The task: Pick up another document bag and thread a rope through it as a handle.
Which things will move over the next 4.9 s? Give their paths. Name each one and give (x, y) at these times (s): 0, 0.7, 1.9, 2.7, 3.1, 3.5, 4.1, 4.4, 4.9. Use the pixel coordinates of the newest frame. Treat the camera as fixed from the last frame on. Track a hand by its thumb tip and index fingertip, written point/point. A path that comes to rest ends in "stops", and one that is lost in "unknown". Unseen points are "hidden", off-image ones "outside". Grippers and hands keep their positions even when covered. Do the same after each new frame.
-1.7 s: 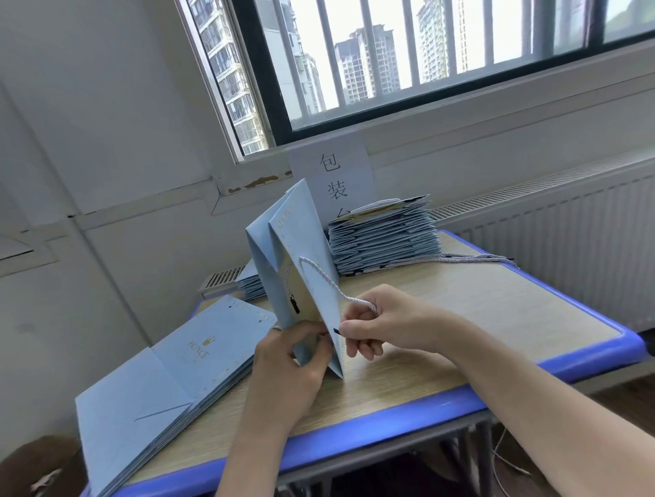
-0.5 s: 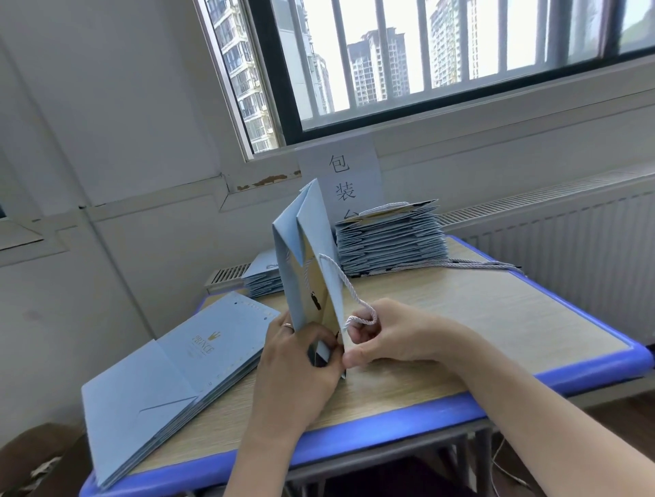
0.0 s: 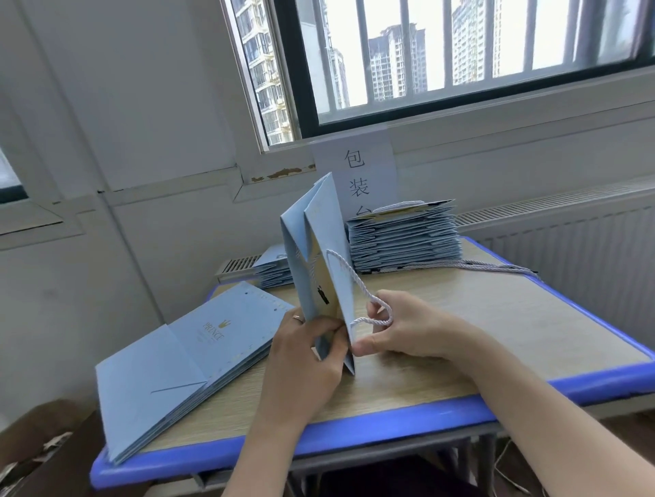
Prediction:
white twisted rope handle: (366, 293) (360, 300) (367, 295) (368, 286) (370, 285) (352, 287) stops
left hand: (345, 332)/(353, 331) (340, 328)/(355, 324) (336, 293)/(330, 278) (350, 314)/(357, 317) (339, 288)/(346, 289) (343, 300)/(342, 296) (334, 292)/(343, 299) (339, 297)/(348, 300) (338, 301)/(345, 296)
right hand: (346, 349)/(373, 320) (353, 357)/(367, 361) (360, 361)/(378, 366) (356, 343)/(393, 357) stops

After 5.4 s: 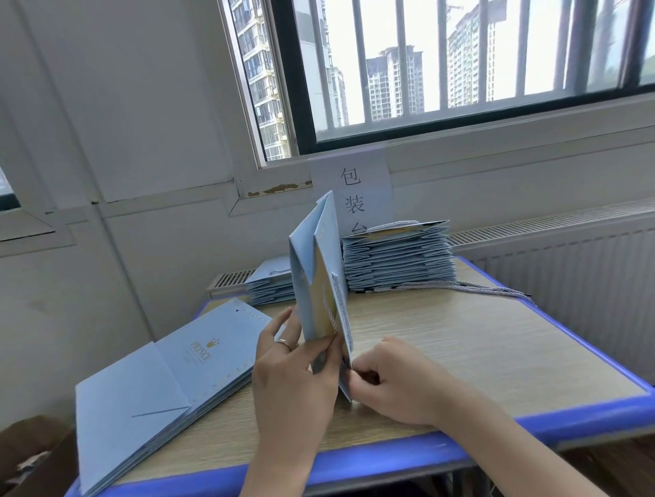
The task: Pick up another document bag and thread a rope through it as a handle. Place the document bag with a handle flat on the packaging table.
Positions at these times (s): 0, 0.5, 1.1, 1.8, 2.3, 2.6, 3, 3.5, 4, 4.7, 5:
light blue paper bag: (320, 287) (331, 295) (267, 271) (274, 308) (256, 236) (263, 239) (278, 255) (291, 257) (290, 259) (294, 266) (294, 264)
white twisted rope handle: (343, 315) (347, 321) (276, 308) (289, 335) (268, 258) (266, 253) (279, 267) (292, 276) (289, 279) (296, 282) (299, 280)
left hand: (339, 338)/(343, 337) (354, 241)/(299, 234) (193, 296)/(208, 311) (220, 339)/(239, 350) (210, 267)/(210, 278) (223, 261)/(223, 274) (246, 275)/(231, 288) (281, 276)/(270, 294) (301, 280)/(265, 288) (278, 283)/(274, 292) (277, 279)/(269, 292)
right hand: (343, 372)/(386, 387) (340, 373)/(375, 390) (345, 315)/(344, 346) (351, 321)/(367, 330) (319, 245)/(330, 261) (311, 235)/(321, 246) (307, 250)/(307, 249) (303, 266)/(313, 273) (298, 275)/(311, 277) (325, 280)/(318, 284) (337, 280)/(321, 282)

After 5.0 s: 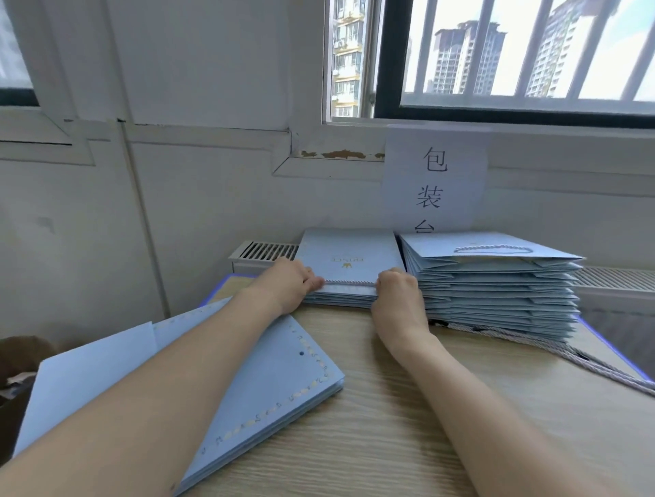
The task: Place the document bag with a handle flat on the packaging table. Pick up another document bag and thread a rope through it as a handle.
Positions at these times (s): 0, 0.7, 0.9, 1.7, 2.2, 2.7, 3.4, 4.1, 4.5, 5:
light blue paper bag: (348, 261) (347, 271) (348, 263) (369, 311) stops
light blue paper bag: (227, 395) (227, 395) (227, 395) (171, 397) (180, 415) (206, 414) (276, 399) (377, 276) (343, 317) (500, 334)
left hand: (320, 273)/(305, 284) (313, 278)/(312, 271) (311, 274)/(306, 281) (336, 406)/(292, 349) (349, 416)/(321, 417) (364, 440)/(331, 448) (430, 480)/(443, 470) (305, 393)/(283, 394) (309, 396)/(305, 392) (326, 389)/(307, 358)
right hand: (400, 297)/(379, 295) (405, 301)/(384, 301) (406, 304)/(384, 306) (435, 370)/(419, 353) (441, 381)/(418, 374) (432, 384)/(410, 359) (417, 418)/(386, 377) (472, 347)/(472, 380) (507, 348)/(530, 379) outside

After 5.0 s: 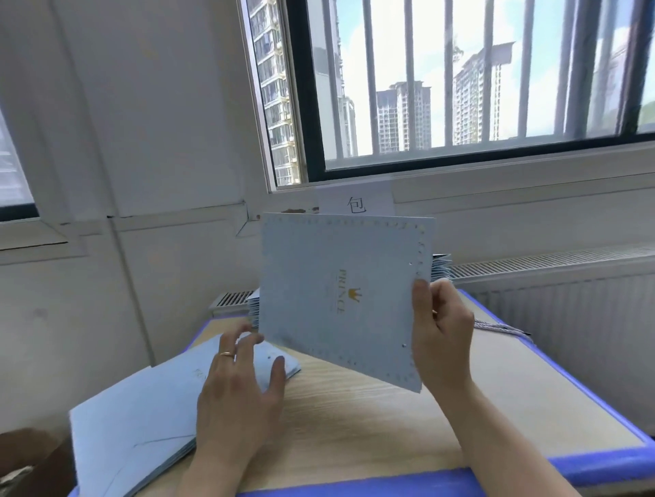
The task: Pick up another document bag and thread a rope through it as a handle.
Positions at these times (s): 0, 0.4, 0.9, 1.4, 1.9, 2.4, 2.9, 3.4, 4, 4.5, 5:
light blue paper bag: (346, 292) (342, 295) (319, 324) (309, 324) (313, 324) (315, 320) (295, 323) (283, 320) stops
white twisted rope handle: hidden hidden hidden hidden hidden hidden hidden hidden (426, 318) (427, 327) (421, 334)
left hand: (277, 362)/(263, 344) (322, 350)/(304, 308) (322, 346)/(320, 301) (322, 340)/(310, 298) (317, 337)/(307, 299) (315, 350)/(320, 351) (283, 356)/(315, 322) (279, 347)/(289, 315) (279, 349)/(296, 322) (278, 349)/(298, 334) (276, 350)/(296, 335)
right hand: (418, 278)/(426, 312) (415, 281)/(415, 313) (327, 348)/(319, 322) (310, 375)/(311, 315) (333, 362)/(318, 336) (325, 373)/(344, 381) (320, 371)/(351, 389) (343, 326)/(368, 349) (448, 328)/(437, 322) (410, 327)/(396, 322) (372, 346)/(371, 344)

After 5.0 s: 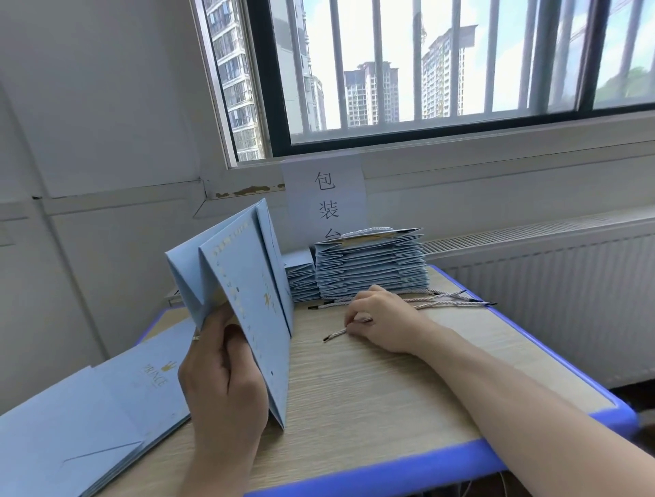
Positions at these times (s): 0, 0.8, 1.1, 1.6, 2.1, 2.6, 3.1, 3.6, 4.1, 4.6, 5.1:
light blue paper bag: (246, 302) (241, 303) (238, 303) (240, 302) (244, 308) (246, 307) (245, 302) (251, 304) (253, 305) (253, 302) (259, 297)
white twisted rope handle: (394, 310) (381, 322) (370, 314) (301, 333) (313, 353) (313, 356) (323, 374) (309, 344) (336, 313) (320, 339) (306, 373)
left hand: (231, 338)/(255, 319) (227, 331)/(250, 312) (232, 314)/(233, 270) (248, 311)/(239, 270) (245, 311)/(245, 274) (250, 312)/(246, 276) (244, 304)/(246, 281) (239, 310)/(247, 290) (248, 317)/(256, 313) (253, 321)/(263, 310) (267, 344)/(274, 368)
right hand: (343, 327)/(343, 324) (323, 313)/(319, 317) (312, 302)/(311, 308) (271, 237)/(258, 266) (284, 266)/(309, 306) (276, 270)/(301, 311) (248, 288)/(265, 323) (298, 329)/(316, 335) (363, 325)/(372, 328) (361, 328)/(371, 325) (353, 343)/(350, 342)

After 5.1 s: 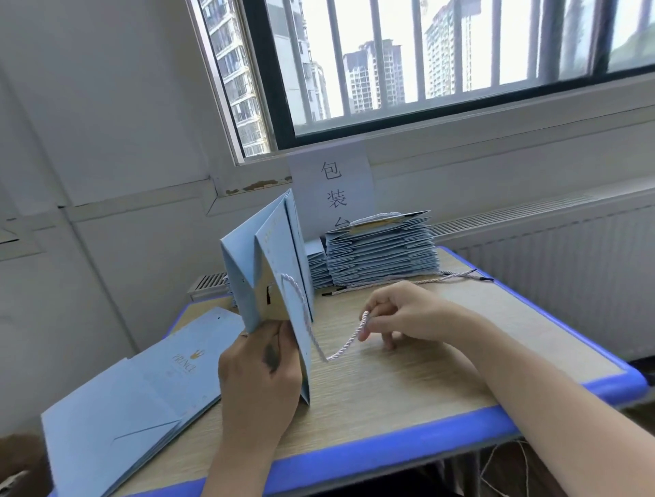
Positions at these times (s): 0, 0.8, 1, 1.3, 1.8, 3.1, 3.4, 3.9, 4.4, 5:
light blue paper bag: (274, 287) (272, 290) (272, 290) (279, 289) (290, 286) (301, 287) (303, 285) (301, 285) (307, 287) (300, 286)
white twisted rope handle: (323, 356) (322, 346) (320, 323) (326, 336) (327, 347) (328, 297) (329, 297) (330, 307) (337, 301) (332, 306)
left hand: (285, 329)/(293, 351) (284, 327)/(289, 355) (284, 325)/(291, 352) (297, 331)/(306, 338) (309, 341)/(319, 346) (331, 352)/(331, 345) (331, 355)/(334, 352) (334, 359)/(333, 356) (337, 367)/(337, 365) (336, 361)/(339, 356)
right hand: (366, 326)/(363, 325) (383, 353)/(373, 361) (373, 355)/(370, 356) (359, 312)/(353, 309) (349, 353)/(340, 354) (335, 350)/(338, 324) (337, 351)/(338, 328) (350, 375)/(359, 383) (347, 387)/(367, 382) (345, 376)/(367, 386)

